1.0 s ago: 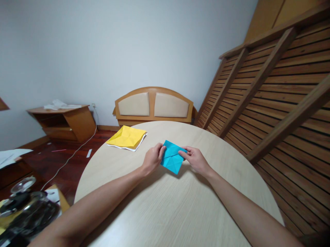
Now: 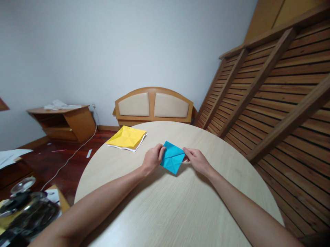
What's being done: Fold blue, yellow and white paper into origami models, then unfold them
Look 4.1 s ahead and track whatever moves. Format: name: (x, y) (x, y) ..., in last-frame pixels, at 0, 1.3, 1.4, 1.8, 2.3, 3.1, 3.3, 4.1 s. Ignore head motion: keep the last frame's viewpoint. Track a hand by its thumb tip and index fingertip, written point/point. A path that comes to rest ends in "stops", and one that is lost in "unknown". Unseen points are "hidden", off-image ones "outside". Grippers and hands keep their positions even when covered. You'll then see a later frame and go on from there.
blue origami paper: (173, 158) (180, 165) (179, 168) (179, 170) (178, 166) (180, 163) stops
left hand: (164, 148)/(165, 151) (175, 161)/(173, 163) (177, 162)/(174, 162) (178, 165)/(174, 160) (177, 163)/(172, 156) (175, 162)/(169, 155) (172, 160)/(167, 154) (173, 160)/(169, 163)
right hand: (182, 148)/(180, 157) (180, 149)/(179, 152) (179, 150)/(178, 152) (176, 153)/(175, 154) (175, 159)/(176, 158) (178, 159)/(180, 157) stops

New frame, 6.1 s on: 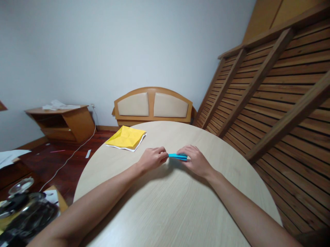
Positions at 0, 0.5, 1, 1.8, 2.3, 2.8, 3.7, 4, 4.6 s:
blue origami paper: (178, 157) (174, 156) (175, 158) (174, 161) (173, 167) (173, 167) (172, 162) stops
left hand: (166, 157)/(167, 159) (170, 162)/(170, 160) (170, 170)/(173, 155) (164, 163)/(169, 160) (163, 170)/(169, 167) unknown
right hand: (178, 158)/(177, 157) (178, 159)/(174, 159) (184, 159)/(179, 158) (184, 162)/(179, 160) (183, 166)/(177, 165) (183, 173)/(181, 173) (177, 162)/(184, 170) (176, 160)/(178, 163) (176, 161)/(174, 162)

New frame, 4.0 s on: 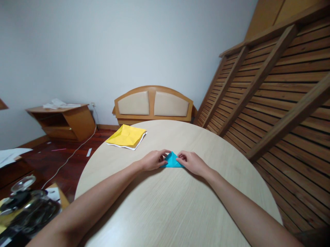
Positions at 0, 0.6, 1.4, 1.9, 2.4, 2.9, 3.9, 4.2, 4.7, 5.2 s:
left hand: (167, 163)/(171, 153) (168, 166)/(172, 165) (170, 168)/(172, 165) (169, 166)/(173, 162) (170, 167)/(172, 161) (171, 154)/(173, 153) (174, 151)/(173, 155) (175, 154)/(171, 155) (174, 150)/(171, 153) (173, 151)/(170, 152)
right hand: (177, 158)/(178, 162) (177, 160)/(174, 161) (184, 167)/(181, 166) (187, 164)/(184, 165) (180, 161)/(177, 160) (178, 148)/(176, 148) (174, 152)/(172, 148) (174, 153)/(172, 150) (176, 155)/(173, 152) (177, 153)/(175, 151)

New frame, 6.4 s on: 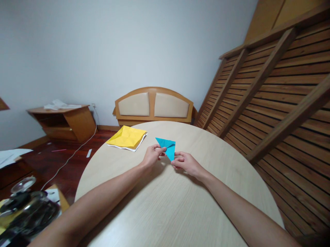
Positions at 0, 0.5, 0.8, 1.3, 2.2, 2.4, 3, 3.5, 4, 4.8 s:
blue origami paper: (168, 147) (172, 156) (174, 156) (174, 154) (174, 157) (174, 160) (176, 161) (174, 159) (174, 158) (175, 154)
left hand: (168, 148)/(165, 150) (174, 154)/(170, 155) (175, 157)/(174, 154) (175, 157)/(176, 148) (170, 153)/(172, 149) (172, 153)/(172, 152) (175, 155)/(174, 155) (172, 152)/(171, 152) (172, 151)/(170, 151) (176, 157)/(175, 149)
right hand: (170, 163)/(170, 157) (177, 154)/(175, 154) (174, 155)/(173, 152) (174, 156)/(174, 146) (179, 149)/(172, 150) (180, 149)/(173, 149) (180, 149)/(179, 158) (175, 153)/(175, 159) (174, 155)/(173, 158) (174, 156)/(173, 148)

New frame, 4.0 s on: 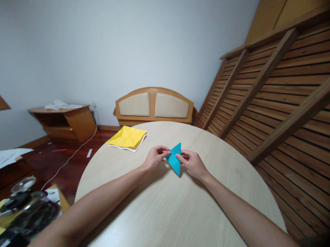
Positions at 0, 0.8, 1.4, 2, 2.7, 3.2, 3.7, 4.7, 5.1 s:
left hand: (173, 152)/(170, 152) (176, 158)/(175, 150) (175, 160)/(174, 148) (175, 161)/(175, 149) (175, 160)/(176, 148) (173, 159)/(176, 148) (171, 157)/(175, 147) (171, 156)/(173, 150) (172, 154)/(172, 149)
right hand: (175, 156)/(174, 159) (175, 157)/(174, 149) (174, 159)/(173, 149) (174, 159)/(173, 150) (175, 163)/(174, 149) (177, 158)/(174, 148) (181, 156)/(175, 147) (183, 154)/(176, 156) (179, 158)/(174, 153)

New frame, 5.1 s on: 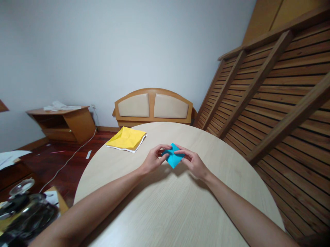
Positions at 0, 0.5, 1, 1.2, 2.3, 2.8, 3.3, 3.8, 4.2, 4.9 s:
blue origami paper: (174, 156) (173, 162) (174, 166) (174, 168) (177, 174) (174, 161) (174, 155) (172, 154) (172, 155) (173, 157)
left hand: (171, 155)/(171, 150) (173, 155)/(172, 150) (174, 158)/(173, 160) (175, 158)/(173, 161) (177, 165)/(174, 164) (173, 153)/(169, 154) (170, 149)/(166, 151) (167, 152)/(164, 151) (166, 155)/(166, 154) (169, 152)/(169, 152)
right hand: (178, 158)/(173, 153) (175, 156)/(175, 154) (174, 156)/(174, 157) (173, 157)/(174, 158) (173, 160)/(174, 163) (173, 158)/(173, 157) (172, 159)/(172, 152) (175, 157)/(173, 154) (177, 157)/(174, 156) (174, 151)/(176, 158)

